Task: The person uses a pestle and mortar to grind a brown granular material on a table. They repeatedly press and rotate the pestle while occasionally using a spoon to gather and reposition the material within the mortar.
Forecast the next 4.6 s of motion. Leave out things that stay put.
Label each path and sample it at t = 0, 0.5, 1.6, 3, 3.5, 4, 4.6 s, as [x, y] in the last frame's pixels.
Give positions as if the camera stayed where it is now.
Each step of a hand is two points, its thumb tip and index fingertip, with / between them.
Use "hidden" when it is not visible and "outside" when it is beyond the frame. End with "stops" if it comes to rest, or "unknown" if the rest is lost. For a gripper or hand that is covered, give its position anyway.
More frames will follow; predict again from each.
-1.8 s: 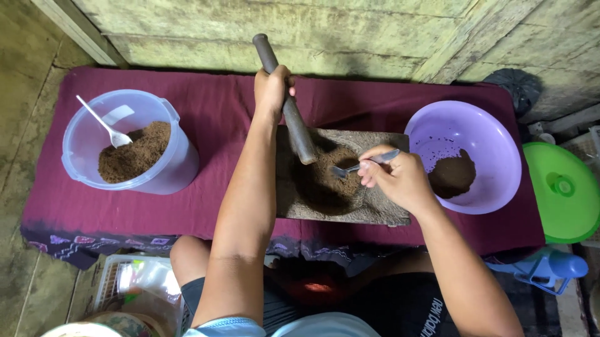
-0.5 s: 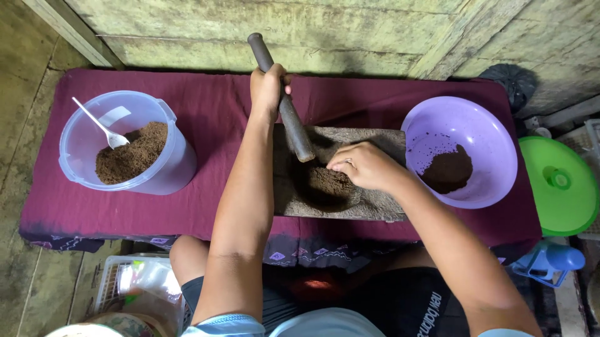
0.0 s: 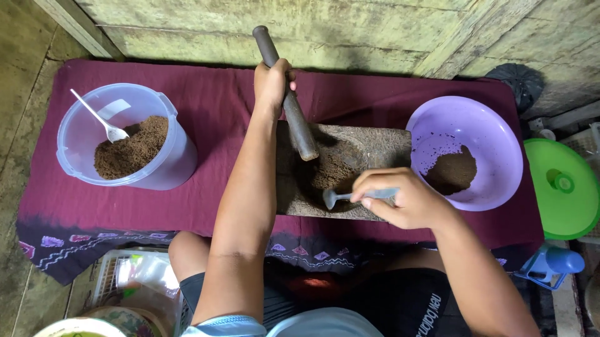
metal spoon: [353, 196] [359, 151] hidden [333, 154] [354, 203] [358, 149] [344, 189]
right hand: [363, 201]/[353, 203] [352, 154]/[343, 150] [338, 184]/[335, 192] [339, 156]/[333, 155] [366, 197]/[356, 210] [356, 150]/[351, 149] [345, 194]/[337, 189]

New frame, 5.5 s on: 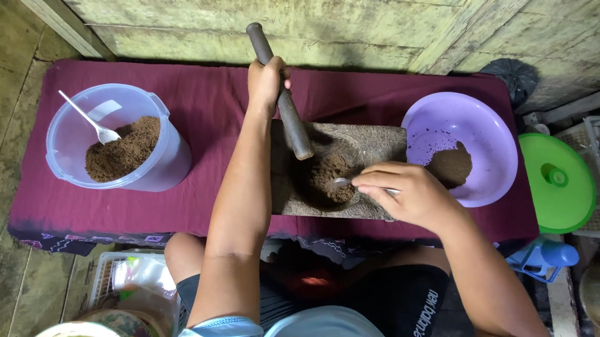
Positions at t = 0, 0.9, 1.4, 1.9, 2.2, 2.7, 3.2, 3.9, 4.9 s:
metal spoon: [358, 183] [355, 157] [361, 177] [348, 148] [357, 171] [351, 190] [338, 176] hidden [346, 149]
right hand: [361, 190]/[353, 186] [362, 150]/[353, 151] [373, 181]/[363, 177] [351, 161]/[345, 152] [363, 171]/[354, 166] [344, 183]/[356, 191] [338, 169]/[333, 176] [335, 165]/[337, 163] [344, 157]/[341, 152]

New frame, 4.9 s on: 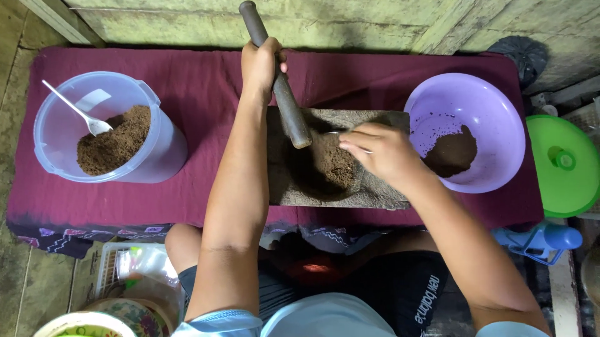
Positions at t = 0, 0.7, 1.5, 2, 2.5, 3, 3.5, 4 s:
metal spoon: [345, 137] [362, 162] hidden hidden [330, 173] [348, 164] [347, 171] [344, 180]
right hand: [343, 145]/[339, 140] [368, 172]/[362, 168] [330, 176]/[323, 178] [340, 162]/[334, 164] [335, 179]/[331, 178] [340, 159]/[334, 164] [329, 149]/[327, 158] [360, 181]/[351, 192]

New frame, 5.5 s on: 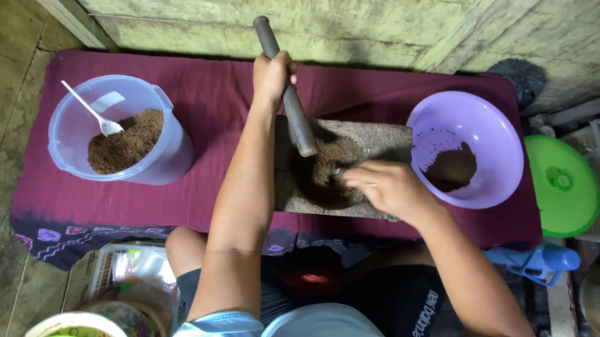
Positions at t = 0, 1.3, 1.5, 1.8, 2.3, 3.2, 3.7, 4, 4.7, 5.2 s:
metal spoon: [349, 177] [365, 157] [353, 173] [368, 161] [366, 162] [361, 165] [350, 148] [349, 153] [340, 155] [331, 157]
right hand: [356, 183]/[345, 180] [358, 162]/[354, 154] [345, 169]/[352, 178] [373, 154]/[371, 153] [341, 198]/[332, 200] [362, 168]/[362, 168] [358, 148]/[356, 147] [360, 146]/[359, 149] [346, 158]/[342, 156] [340, 156]/[336, 160]

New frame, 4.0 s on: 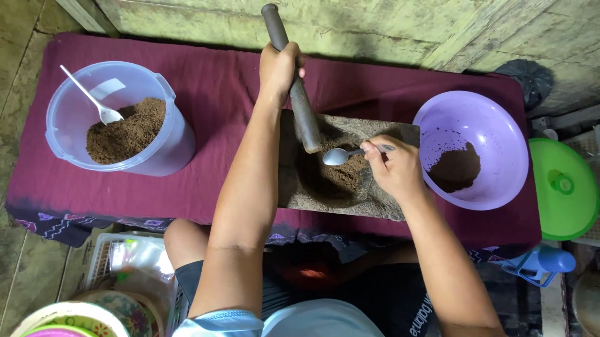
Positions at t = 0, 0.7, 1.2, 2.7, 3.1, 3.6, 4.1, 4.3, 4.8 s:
metal spoon: [355, 152] [347, 153] [337, 155] [341, 201] [365, 140] [372, 160] [366, 162] [384, 153] [368, 190]
right hand: [368, 145]/[365, 147] [353, 156]/[349, 154] [347, 155]/[342, 157] [349, 195]/[342, 202] [355, 142]/[350, 139] [377, 163]/[371, 152] [368, 155]/[368, 166] [392, 159]/[388, 158] [368, 193]/[363, 192]

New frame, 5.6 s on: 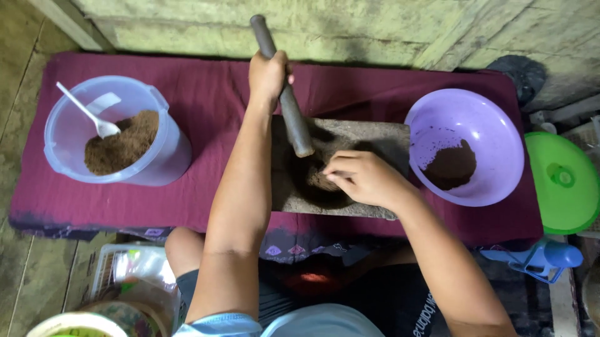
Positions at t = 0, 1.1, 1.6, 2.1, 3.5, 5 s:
metal spoon: [336, 176] [350, 161] [349, 201] [343, 149] hidden [332, 188]
right hand: [328, 176]/[326, 177] [337, 162]/[337, 166] [358, 198]/[351, 210] [342, 151]/[334, 152] [329, 163]/[321, 167] [340, 189]/[334, 187]

